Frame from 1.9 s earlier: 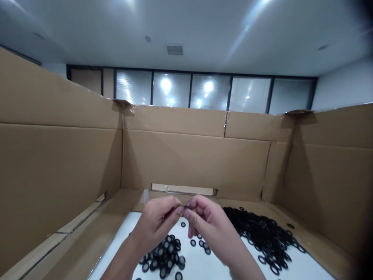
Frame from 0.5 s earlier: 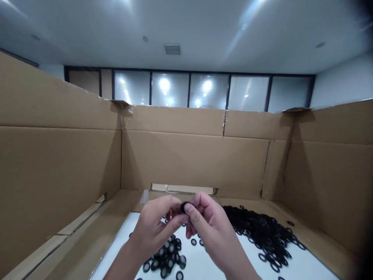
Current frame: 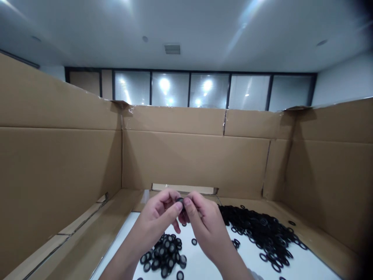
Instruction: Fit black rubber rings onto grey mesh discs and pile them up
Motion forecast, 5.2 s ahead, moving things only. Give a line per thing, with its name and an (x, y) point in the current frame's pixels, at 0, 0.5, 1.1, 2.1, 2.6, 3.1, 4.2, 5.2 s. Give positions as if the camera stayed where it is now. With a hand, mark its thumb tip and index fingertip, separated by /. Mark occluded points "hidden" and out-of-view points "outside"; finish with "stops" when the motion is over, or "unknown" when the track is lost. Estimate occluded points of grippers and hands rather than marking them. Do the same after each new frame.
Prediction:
black rubber ring with grey mesh disc: (181, 204) (180, 206) (176, 205) (179, 219) (183, 213) (188, 207) (179, 203) (185, 203)
left hand: (183, 201)/(182, 208) (182, 202)/(175, 213) (180, 204)/(175, 212) (185, 218)/(169, 223) (183, 213)/(173, 220) (188, 207)/(188, 210) (183, 199)/(178, 207) (181, 198)/(178, 217)
right hand: (185, 199)/(187, 216) (186, 198)/(186, 221) (182, 200)/(182, 218) (183, 207)/(191, 227) (187, 202)/(195, 222) (194, 195)/(196, 218) (193, 194)/(191, 217) (190, 197)/(189, 216)

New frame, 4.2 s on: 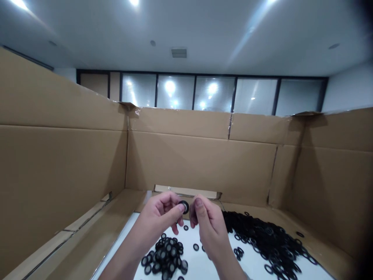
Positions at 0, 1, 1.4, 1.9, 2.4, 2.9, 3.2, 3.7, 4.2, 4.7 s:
left hand: (188, 203)/(182, 211) (185, 202)/(181, 221) (184, 203)/(179, 223) (181, 202)/(177, 226) (178, 202)/(175, 224) (176, 200)/(173, 222) (187, 204)/(185, 210) (184, 203)/(182, 207) (187, 209)/(186, 211) (189, 207)/(186, 211)
right hand: (197, 199)/(195, 222) (195, 201)/(192, 220) (197, 199)/(194, 219) (191, 201)/(190, 225) (186, 204)/(186, 229) (189, 204)/(187, 229) (197, 197)/(193, 221) (185, 214)/(177, 198) (185, 216)/(182, 204) (186, 216)/(182, 204)

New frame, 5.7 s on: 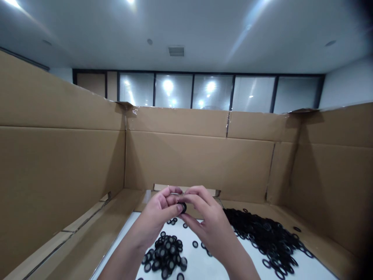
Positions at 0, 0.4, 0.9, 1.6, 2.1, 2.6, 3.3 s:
left hand: (187, 205)/(182, 194) (187, 206)/(183, 195) (187, 206)/(183, 196) (186, 204)/(183, 193) (188, 206)/(184, 196) (185, 203)/(181, 194) (172, 237)/(172, 233)
right hand: (183, 212)/(178, 202) (184, 211)/(181, 204) (182, 212)/(183, 201) (182, 210)/(177, 202) (182, 208)/(183, 201) (179, 210)/(185, 196) (245, 250)/(238, 243)

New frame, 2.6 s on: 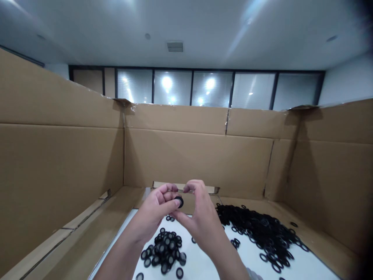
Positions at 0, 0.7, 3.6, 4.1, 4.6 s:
black rubber ring: hidden hidden (196, 219) (180, 196) (182, 198)
left hand: (183, 200)/(179, 191) (171, 233)/(171, 229) (191, 224)/(193, 225) (179, 199)/(180, 201) (185, 203)/(185, 203)
right hand: (177, 207)/(183, 193) (242, 245)/(236, 238) unknown

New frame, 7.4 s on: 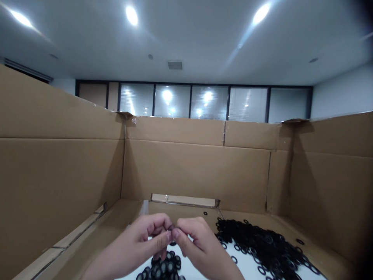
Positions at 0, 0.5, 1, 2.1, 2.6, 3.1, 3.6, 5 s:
black rubber ring: (172, 233) (177, 223) (164, 239) (175, 230) (176, 220) (176, 228) (173, 235) (177, 238)
grey mesh disc: hidden (176, 224) hidden (175, 230) (175, 220) (174, 228) (173, 236) (177, 239)
left hand: (178, 230)/(170, 242) (180, 220)/(174, 231) (166, 244)/(155, 246) (180, 226)/(171, 230) (179, 218)/(175, 223) (180, 225)/(170, 235) (180, 234)/(166, 236) (180, 238)/(167, 241)
right hand: (173, 228)/(185, 251) (182, 219)/(184, 243) (168, 235)/(182, 250) (181, 224)/(188, 243) (182, 218)/(181, 238) (180, 224)/(185, 250) (179, 226)/(186, 249) (181, 224)/(190, 249)

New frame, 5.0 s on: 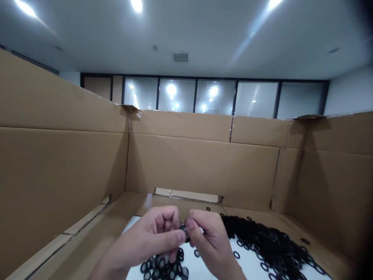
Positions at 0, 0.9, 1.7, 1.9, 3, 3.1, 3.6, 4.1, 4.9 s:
black rubber ring: (184, 233) (180, 222) (185, 212) (184, 209) (195, 218) (192, 214) (188, 216) (190, 215) (178, 213)
grey mesh disc: (184, 233) hidden (185, 212) (184, 210) (195, 219) (192, 214) (191, 215) (190, 216) (178, 213)
left hand: (188, 234)/(174, 235) (185, 218)/(173, 229) (180, 203)/(180, 225) (182, 203)/(180, 224) (195, 222)/(190, 244) (193, 217)/(187, 241) (185, 213)/(178, 235) (187, 209)/(178, 231) (182, 210)/(179, 216)
right hand: (188, 219)/(197, 244) (184, 214)/(191, 238) (189, 205)/(187, 229) (191, 204)/(186, 226) (202, 200)/(199, 223) (201, 201)/(198, 224) (191, 208)/(191, 231) (195, 205)/(192, 225) (184, 220)/(176, 205)

